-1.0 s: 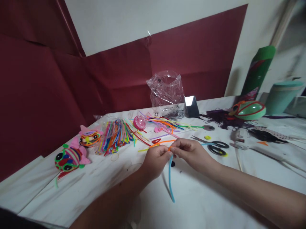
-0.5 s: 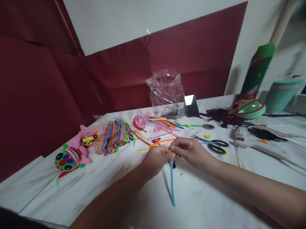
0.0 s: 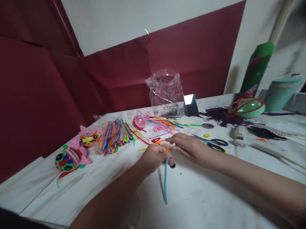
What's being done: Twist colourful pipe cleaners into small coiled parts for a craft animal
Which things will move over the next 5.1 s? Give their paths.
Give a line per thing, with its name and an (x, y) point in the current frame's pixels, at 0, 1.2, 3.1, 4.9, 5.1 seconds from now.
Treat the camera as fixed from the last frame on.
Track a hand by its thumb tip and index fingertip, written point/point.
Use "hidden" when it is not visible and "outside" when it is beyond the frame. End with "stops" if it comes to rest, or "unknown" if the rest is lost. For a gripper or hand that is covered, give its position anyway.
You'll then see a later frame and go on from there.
light blue pipe cleaner: (165, 179) (152, 135) (164, 132) (184, 157) (184, 157)
small orange and blue pipe cleaner piece: (168, 151) (168, 143) (168, 154) (165, 147) (166, 148)
black-handled scissors: (213, 143) (213, 143) (201, 146) hidden (213, 149)
left hand: (172, 155)/(174, 162) (169, 144)/(170, 153) (172, 149)/(172, 153) (167, 143)/(167, 147) (168, 144)/(168, 148)
right hand: (173, 148)/(167, 145) (170, 148)/(171, 159) (201, 153)/(193, 144) unknown

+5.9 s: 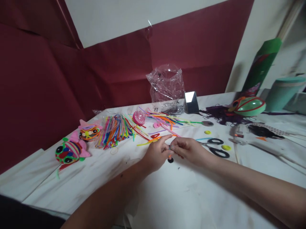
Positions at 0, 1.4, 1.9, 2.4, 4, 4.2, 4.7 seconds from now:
light blue pipe cleaner: hidden (175, 149) (174, 143) (175, 164) (171, 171) (167, 161) (167, 157)
small orange and blue pipe cleaner piece: (169, 147) (138, 148) stops
orange pipe cleaner: (169, 136) (169, 136) (169, 136) (169, 136) (172, 109) (159, 148) (162, 156)
left hand: (173, 152)/(172, 137) (140, 152)/(134, 154) (140, 145)/(140, 146) (171, 149)/(171, 153) (168, 154)/(171, 160) (163, 147)/(167, 152) (162, 145)/(166, 150)
right hand: (171, 147)/(173, 152) (182, 149)/(184, 152) (179, 147)/(181, 150) (175, 147)/(181, 150) (180, 112)/(182, 116) (173, 150)/(179, 157) (177, 170)/(179, 173)

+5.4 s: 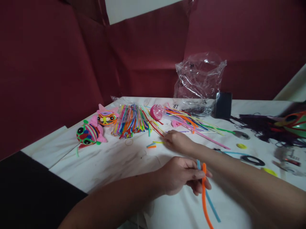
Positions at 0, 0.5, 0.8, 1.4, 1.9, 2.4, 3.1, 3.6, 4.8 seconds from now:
light blue pipe cleaner: (207, 193) (192, 164) (193, 162) (201, 180) (199, 166) (202, 172) (200, 169) (202, 173) (202, 174)
orange pipe cleaner: (204, 200) (202, 187) (206, 190) (204, 200) (204, 203) (209, 209) (206, 206) (196, 205) (189, 203)
yellow pipe cleaner: (180, 149) (196, 156) (199, 173) (199, 188) (200, 192) (205, 206) (202, 201) (193, 195) (189, 195)
left hand: (206, 174)/(209, 178) (189, 154)/(189, 157) (197, 159)/(195, 166) (205, 166)/(204, 176) (207, 172)/(209, 184) (212, 181)/(215, 193) (209, 175)/(212, 189) (209, 180)/(207, 191) (205, 180)/(204, 193)

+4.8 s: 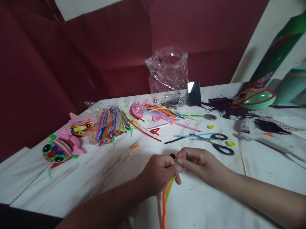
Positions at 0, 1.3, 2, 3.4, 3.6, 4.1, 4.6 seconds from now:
light blue pipe cleaner: (176, 163) (176, 170) (164, 148) (154, 139) stops
orange pipe cleaner: (164, 196) (160, 199) (157, 177) (153, 170) (155, 168) stops
yellow pipe cleaner: (170, 186) (171, 187) (162, 165) (156, 148) (157, 157) stops
left hand: (179, 169)/(179, 181) (181, 176)/(183, 184) (168, 153)/(172, 156) (157, 142)/(158, 150) (159, 143)/(163, 150) stops
right hand: (177, 160)/(180, 168) (143, 139)/(144, 142) (139, 142)/(139, 144) (160, 138)/(161, 143) (160, 138)/(162, 142) (160, 139)/(161, 141) (160, 140)/(155, 130)

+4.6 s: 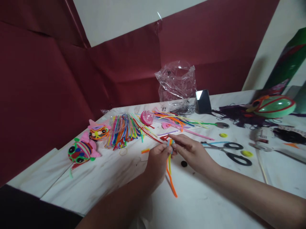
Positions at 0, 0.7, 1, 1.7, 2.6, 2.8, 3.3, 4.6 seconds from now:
light blue pipe cleaner: (168, 143) (168, 143) (168, 144) (177, 155) (171, 150) (169, 150) stops
orange pipe cleaner: (168, 170) (168, 170) (167, 171) (155, 190) (149, 134) (151, 129) (152, 130) (155, 131)
yellow pipe cleaner: (170, 162) (170, 162) (169, 163) hidden (155, 139) stops
left hand: (172, 148)/(174, 154) (172, 146)/(173, 154) (172, 146)/(173, 154) (174, 158)/(175, 165) (169, 143)/(174, 143) (169, 142)/(174, 142) (170, 141)/(174, 143) (171, 143)/(173, 144)
right hand: (172, 145)/(167, 136) (173, 146)/(167, 133) (174, 145)/(167, 136) (183, 158)/(185, 165) (170, 150)/(175, 161) (171, 146)/(175, 157) (169, 149)/(172, 160) (170, 153)/(177, 159)

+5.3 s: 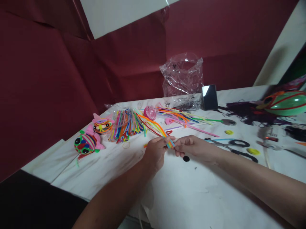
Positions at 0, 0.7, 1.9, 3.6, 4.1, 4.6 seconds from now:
light blue pipe cleaner: (168, 144) (175, 153) (176, 155) (175, 151) (175, 150) (179, 158)
black-handled scissors: (232, 147) (232, 147) (232, 147) (233, 143) (247, 135) (206, 156)
orange pipe cleaner: (158, 125) (167, 127) (169, 129) (171, 126) (172, 126) (181, 134)
yellow pipe cleaner: (157, 132) (170, 135) (174, 138) (172, 136) (173, 135) (178, 141)
light blue pipe cleaner: (217, 139) (217, 139) (217, 139) (217, 139) (219, 131) (211, 133)
left hand: (174, 137)/(175, 140) (182, 146)/(182, 151) (184, 147)/(184, 153) (182, 144)/(182, 147) (183, 144)/(182, 147) (187, 152)/(188, 156)
right hand: (173, 148)/(176, 154) (175, 142)/(178, 145) (176, 142)/(178, 145) (248, 148)/(231, 142) (251, 142)/(236, 133) (209, 168)/(199, 157)

